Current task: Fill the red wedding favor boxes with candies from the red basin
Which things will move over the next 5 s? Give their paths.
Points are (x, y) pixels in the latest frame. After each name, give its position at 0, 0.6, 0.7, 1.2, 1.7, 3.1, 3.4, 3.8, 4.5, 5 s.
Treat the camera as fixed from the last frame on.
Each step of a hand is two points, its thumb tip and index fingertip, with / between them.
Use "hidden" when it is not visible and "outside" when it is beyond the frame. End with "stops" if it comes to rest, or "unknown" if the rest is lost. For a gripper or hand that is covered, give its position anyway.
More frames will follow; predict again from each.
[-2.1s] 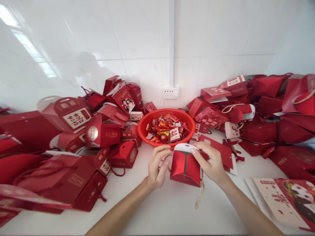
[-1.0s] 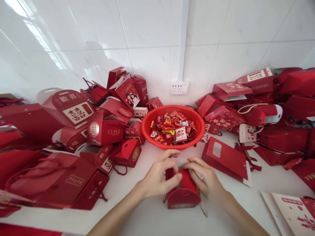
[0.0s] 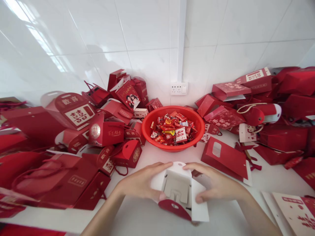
red favor box with rope handle: (178, 191) (177, 194) (177, 195) (174, 197) (174, 171) (170, 177) stops
left hand: (166, 199)/(174, 163) (169, 212)/(173, 168) (167, 194)/(173, 167) (163, 226)/(169, 166) (172, 190)/(171, 152) (167, 125)/(172, 120) (167, 127)/(172, 122) (169, 140)/(172, 135) (178, 131)/(179, 127) (171, 125)/(174, 117)
right hand: (196, 203)/(182, 170) (194, 205)/(180, 168) (194, 205)/(180, 168) (192, 202)/(179, 166) (190, 166)/(185, 158) (183, 123)/(183, 120) (182, 122)/(182, 120) (182, 123)/(182, 121) (181, 123)/(182, 123) (187, 118)/(189, 119)

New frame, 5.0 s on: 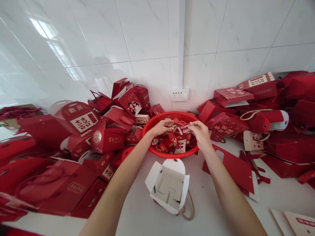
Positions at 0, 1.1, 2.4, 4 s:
bunch of red and white wrapped candies: (186, 128) (185, 129) (198, 131) (192, 129)
left hand: (172, 131)/(175, 123) (181, 128)/(176, 130) (173, 134)/(171, 135) unknown
right hand: (187, 125)/(189, 126) (180, 129)/(181, 128) (197, 123)/(201, 123) (194, 120)/(197, 122)

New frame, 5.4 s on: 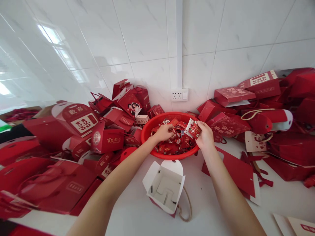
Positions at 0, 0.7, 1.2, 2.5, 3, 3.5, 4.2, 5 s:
left hand: (172, 134)/(175, 132) (169, 145)/(172, 140) unknown
right hand: (195, 119)/(199, 123) (194, 119)/(198, 123) (194, 120)/(198, 123) (192, 120)/(196, 123) (190, 122)/(191, 123) (190, 123)/(193, 123) (191, 122)/(192, 123) (190, 126)/(194, 124)

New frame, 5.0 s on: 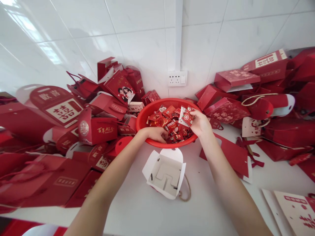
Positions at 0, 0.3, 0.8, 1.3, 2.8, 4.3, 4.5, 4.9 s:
red favor box with rope handle: (165, 174) (165, 174) (165, 174) (165, 174) (165, 174) (162, 178) (163, 179) (160, 180)
bunch of red and white wrapped candies: (187, 117) (185, 117) (186, 117) (183, 117) (182, 120) (160, 163) (160, 166) (156, 183)
left hand: (165, 144)/(166, 143) (164, 143)/(166, 144) (166, 132)/(171, 135) (168, 125)/(170, 118) (163, 138)/(170, 137) (148, 158)/(155, 157) stops
right hand: (189, 113)/(193, 111) (186, 112)/(190, 108) (186, 111)/(190, 109) (184, 111)/(188, 108) (183, 113)/(185, 110) (158, 157)/(156, 160) (158, 157)/(156, 160) (163, 157)/(158, 162)

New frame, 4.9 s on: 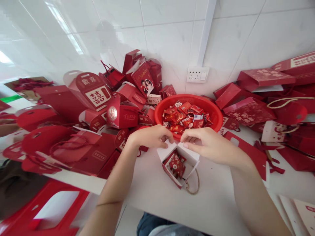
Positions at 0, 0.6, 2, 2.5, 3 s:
red favor box with rope handle: (179, 166) (178, 166) (194, 176) (183, 172) (181, 171)
left hand: (166, 146)/(173, 145) (165, 151)/(171, 152) (200, 171)/(200, 164) (186, 164)/(183, 165) (181, 161)/(179, 161)
right hand: (185, 145)/(180, 149) (198, 168)/(198, 165) (208, 163)/(198, 166) (200, 163)/(208, 173) (196, 185)/(201, 186)

